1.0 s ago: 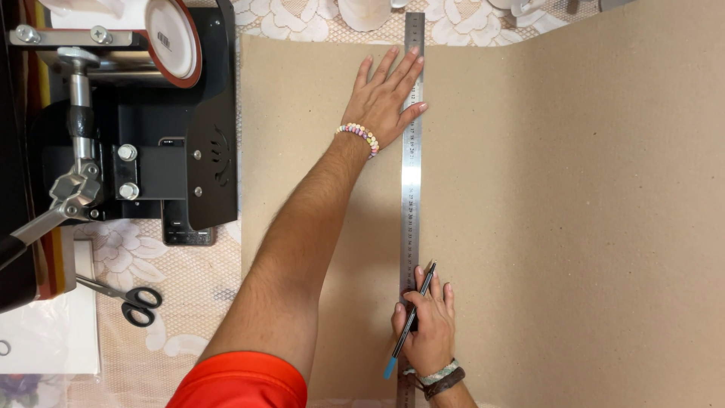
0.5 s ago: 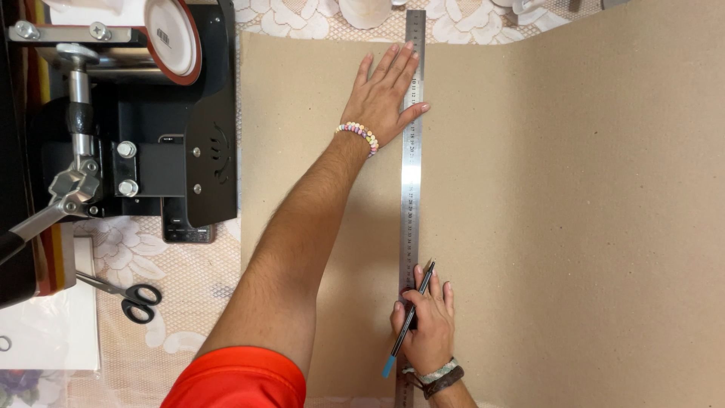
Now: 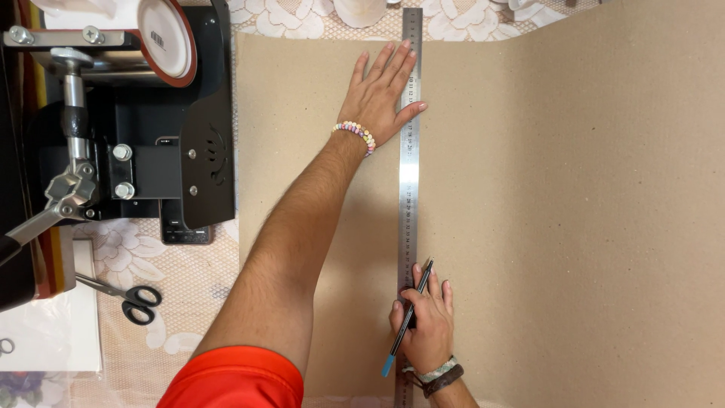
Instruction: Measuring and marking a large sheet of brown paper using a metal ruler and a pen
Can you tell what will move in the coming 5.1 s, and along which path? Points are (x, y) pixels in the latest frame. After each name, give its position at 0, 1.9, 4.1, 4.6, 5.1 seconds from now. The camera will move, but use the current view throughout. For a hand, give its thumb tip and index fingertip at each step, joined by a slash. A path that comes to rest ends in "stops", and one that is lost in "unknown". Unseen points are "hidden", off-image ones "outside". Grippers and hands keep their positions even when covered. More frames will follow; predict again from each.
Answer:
black pen with blue cap: (408, 317) (433, 407) (441, 301) (435, 215) (430, 141)
long metal ruler: (408, 209) (404, 226) (398, 231) stops
right hand: (398, 304)/(401, 297) outside/(414, 379) (417, 285)/(423, 276) unknown

